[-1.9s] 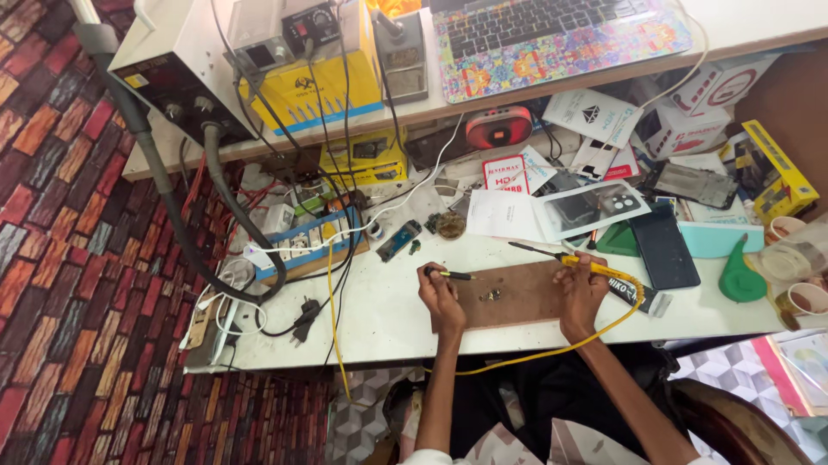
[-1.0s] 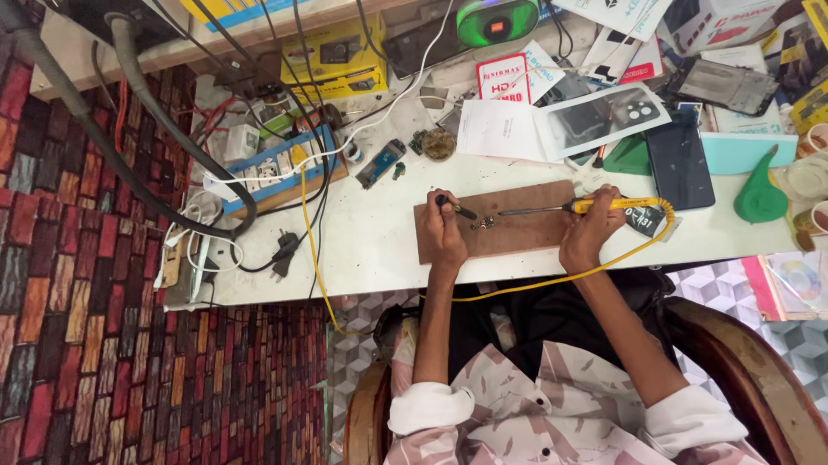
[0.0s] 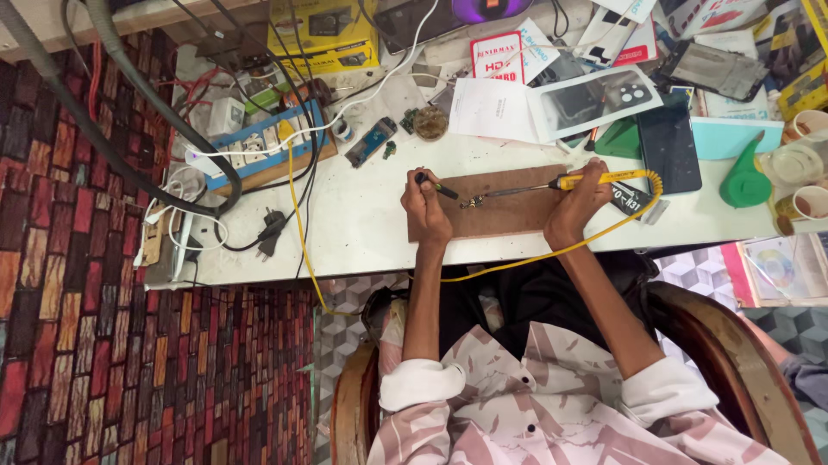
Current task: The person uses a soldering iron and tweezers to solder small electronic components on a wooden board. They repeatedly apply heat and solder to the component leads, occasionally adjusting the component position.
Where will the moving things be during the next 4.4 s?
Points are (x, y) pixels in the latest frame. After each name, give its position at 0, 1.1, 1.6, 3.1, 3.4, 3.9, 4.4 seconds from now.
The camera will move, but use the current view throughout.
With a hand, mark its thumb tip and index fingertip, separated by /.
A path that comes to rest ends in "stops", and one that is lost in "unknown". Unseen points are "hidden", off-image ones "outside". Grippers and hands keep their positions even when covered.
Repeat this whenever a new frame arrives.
yellow soldering iron: (567, 182) (559, 181) (556, 177) (545, 170) (518, 174) (513, 114) (489, 126)
left hand: (423, 178)/(437, 180) (429, 182)/(444, 184) (431, 178)/(444, 181) (433, 173)/(447, 176) (434, 170)/(447, 174) (433, 170)/(446, 170) (395, 170)/(415, 173)
right hand: (598, 160)/(579, 177) (594, 159)/(569, 176) (589, 153)/(567, 171) (564, 141)/(556, 165) (501, 163)/(522, 174) (518, 113)/(517, 105) (484, 129)/(491, 112)

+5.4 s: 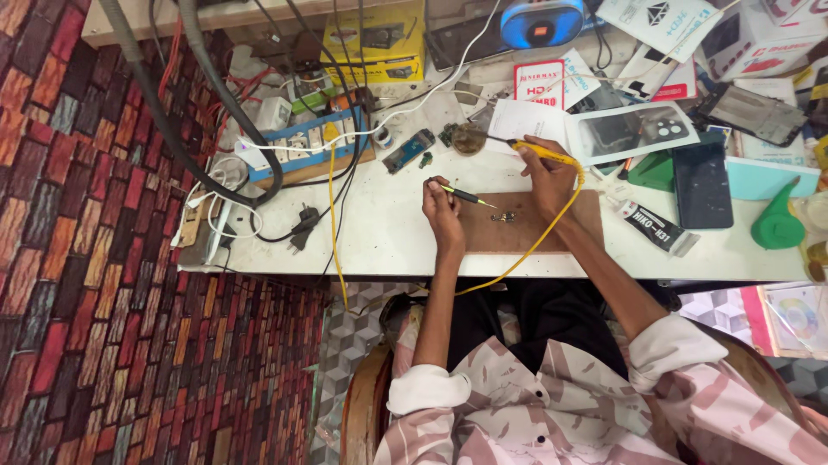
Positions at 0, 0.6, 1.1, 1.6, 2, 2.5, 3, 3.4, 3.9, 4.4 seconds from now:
yellow soldering iron: (525, 146) (605, 192) (596, 210) stops
black and green precision screwdriver: (464, 195) (475, 201) (472, 199) (472, 197) (473, 195) (470, 198) (472, 196) (475, 198) (480, 197) (482, 198)
left hand: (430, 180)/(448, 184) (455, 185)/(468, 194) (452, 185)/(465, 192) (447, 184)/(464, 190) (454, 182)/(467, 190) (452, 183)/(464, 191) (456, 184)/(466, 190) (458, 185)/(466, 188) (466, 185)/(474, 192) (464, 182)/(474, 190)
right hand: (524, 148)/(528, 136) (638, 185)/(611, 192) (625, 193)/(612, 210) (623, 193)/(610, 207) (619, 192)/(607, 206) (617, 187)/(604, 202) (617, 188)/(603, 204) (623, 185)/(606, 197) (619, 191)/(604, 204) (624, 194)/(609, 211)

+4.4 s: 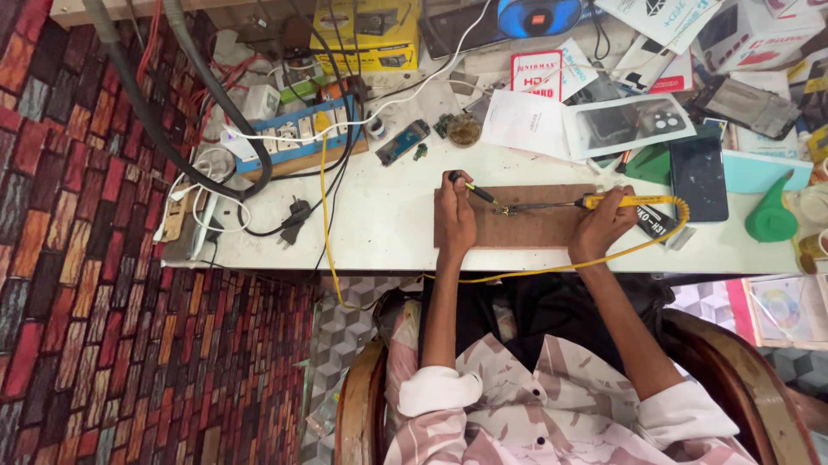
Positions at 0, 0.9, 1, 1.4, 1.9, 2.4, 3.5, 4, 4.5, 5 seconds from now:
yellow soldering iron: (591, 201) (588, 197) (585, 195) (554, 182) (545, 173) (534, 172) (548, 179) (561, 185) (538, 137) (514, 145)
black and green precision screwdriver: (477, 191) (478, 188) (478, 187) (476, 187) (465, 184) outside (465, 190) (481, 193) (471, 193) (465, 193)
left hand: (459, 175)/(469, 183) (458, 171)/(468, 178) (460, 171)/(468, 179) (458, 169)/(468, 181) (446, 170)/(455, 175) outside (447, 178)/(458, 183) (467, 181)/(476, 185) (456, 180)/(466, 184) (451, 182)/(458, 182)
right hand: (619, 188)/(604, 205) (615, 178)/(600, 195) (608, 175)/(596, 193) (549, 164)/(560, 184) (530, 174)/(550, 166) (521, 168)/(539, 175) (529, 176)/(549, 182) (545, 180)/(562, 194) (550, 133)/(540, 132) (512, 151)/(510, 138)

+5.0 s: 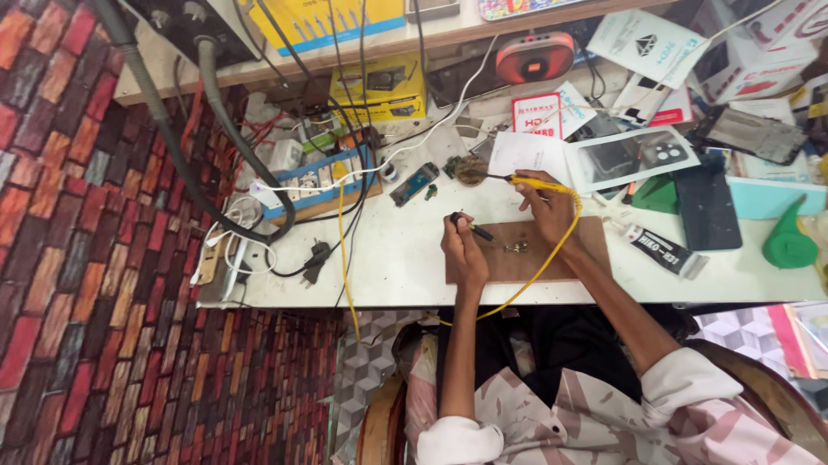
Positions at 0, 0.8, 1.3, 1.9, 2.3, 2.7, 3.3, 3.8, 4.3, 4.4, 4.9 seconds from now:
yellow soldering iron: (521, 181) (611, 226) (604, 236) (603, 244) (617, 247) (620, 243) (611, 239) (608, 237) stops
black and green precision screwdriver: (476, 229) (476, 233) (495, 238) (492, 240) (493, 238) (490, 238) (490, 237) (491, 234) stops
left hand: (461, 219)/(469, 219) (457, 221)/(469, 225) (479, 229)/(491, 230) (479, 232)/(488, 236) (480, 230)/(490, 237) (477, 230)/(487, 232) (475, 229)/(485, 232) (476, 227)/(484, 225) (477, 233)/(485, 224) (478, 238)/(484, 223) (481, 239)/(488, 221)
right hand: (520, 186)/(518, 174) (643, 207)/(619, 221) (631, 221)/(615, 232) (629, 229)/(614, 240) (644, 233)/(624, 246) (652, 228)/(628, 240) (641, 222)/(616, 239) (638, 219)/(616, 236) stops

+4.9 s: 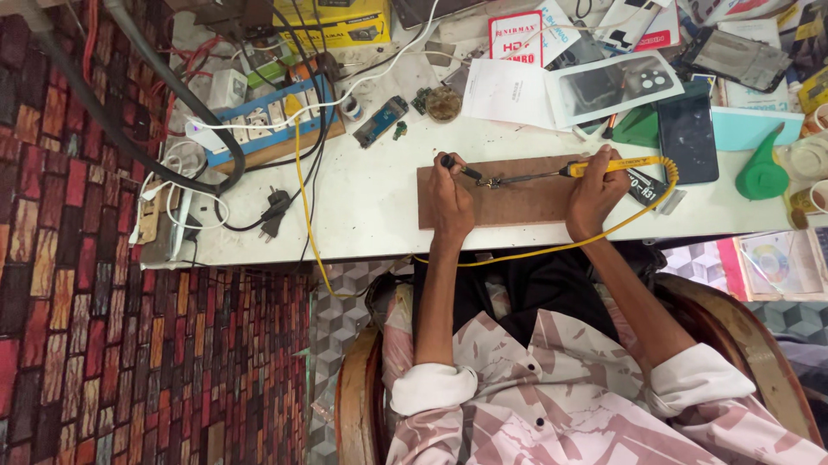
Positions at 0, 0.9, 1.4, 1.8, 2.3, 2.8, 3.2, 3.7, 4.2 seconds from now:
yellow soldering iron: (577, 169) (534, 152) (529, 146) (526, 138) (519, 136) (512, 142) (516, 139) (513, 135) (516, 151)
black and green precision screwdriver: (466, 171) (466, 171) (465, 167) (462, 165) (457, 164) stops
left hand: (451, 180)/(458, 159) (453, 177)/(457, 157) (450, 175)/(456, 157) (450, 173)/(444, 149) (447, 171)/(441, 145) (439, 166)/(441, 154) (436, 161)/(440, 154) (446, 163)/(440, 144) (441, 165)/(446, 153)
right hand: (607, 148)/(586, 170) (517, 147)/(535, 157) (506, 146)/(528, 150) (504, 138)/(524, 141) (499, 143)/(513, 142) (492, 147)/(511, 144) (497, 143)/(516, 140) (498, 141)/(510, 138) (499, 157)/(515, 152)

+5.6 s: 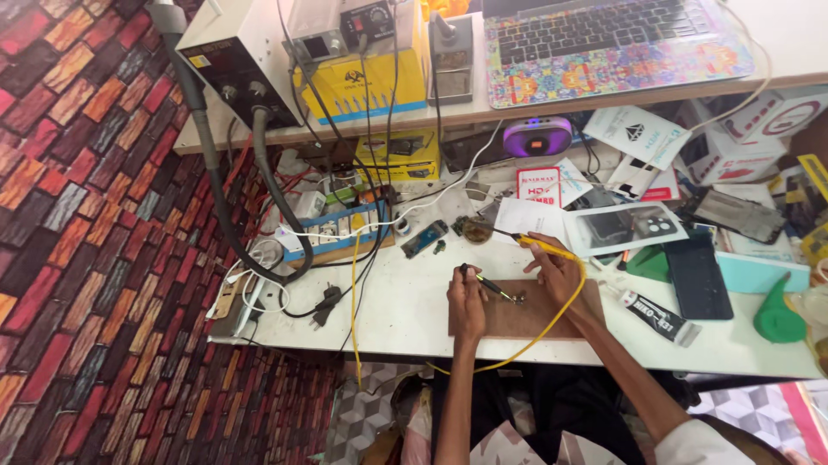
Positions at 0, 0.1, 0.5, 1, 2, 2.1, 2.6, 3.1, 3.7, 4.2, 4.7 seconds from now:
yellow soldering iron: (529, 242) (524, 243) (522, 245) (521, 242) (575, 261) (589, 274) (603, 287) (604, 303) (603, 304) (605, 300) (602, 296)
left hand: (469, 269)/(481, 274) (470, 269)/(480, 274) (469, 270)/(480, 275) (466, 272)/(478, 276) (452, 269)/(464, 270) (451, 272)/(461, 272) (448, 282)/(461, 281) (469, 285)/(480, 289) (468, 283)/(481, 287) (466, 284)/(479, 286) (475, 285)/(482, 284)
right hand: (536, 246)/(530, 235) (533, 250)/(527, 237) (522, 253)/(520, 238) (522, 254)/(520, 237) (599, 258)/(580, 265) (616, 266)/(597, 277) (632, 273)/(616, 285) (633, 290)/(621, 306) (630, 287)/(617, 302) (630, 288)/(617, 303) (625, 283)/(615, 301)

